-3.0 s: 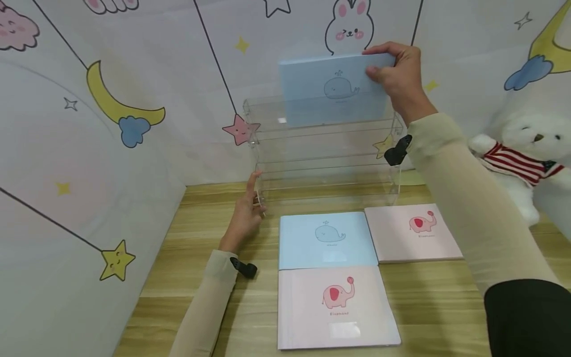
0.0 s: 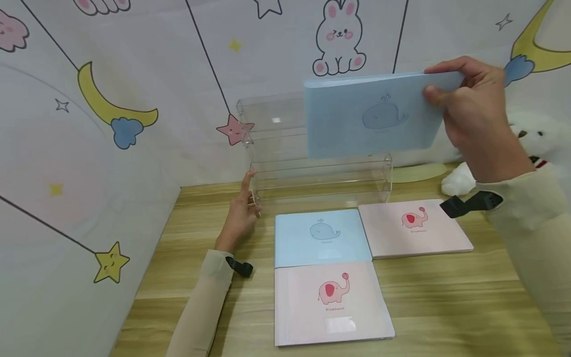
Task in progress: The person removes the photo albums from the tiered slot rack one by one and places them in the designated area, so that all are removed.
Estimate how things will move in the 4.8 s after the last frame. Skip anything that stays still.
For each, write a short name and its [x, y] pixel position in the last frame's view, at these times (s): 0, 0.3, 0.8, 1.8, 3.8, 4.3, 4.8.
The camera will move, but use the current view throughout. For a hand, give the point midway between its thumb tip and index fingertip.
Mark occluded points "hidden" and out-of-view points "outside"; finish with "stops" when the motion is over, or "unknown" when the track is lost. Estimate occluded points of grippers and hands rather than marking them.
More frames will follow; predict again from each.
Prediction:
blue whale photo album: [378, 115] [387, 131] [403, 158] [431, 219] hidden [444, 288] [444, 288]
right hand: [414, 79] [425, 94] [441, 122] [465, 185] unknown

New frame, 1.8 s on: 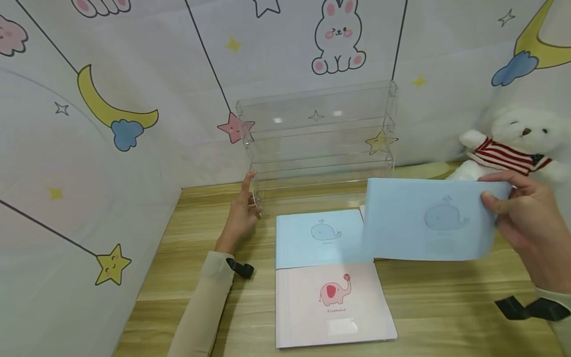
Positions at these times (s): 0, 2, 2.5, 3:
blue whale photo album: [433, 219] hidden [447, 288] [447, 289]

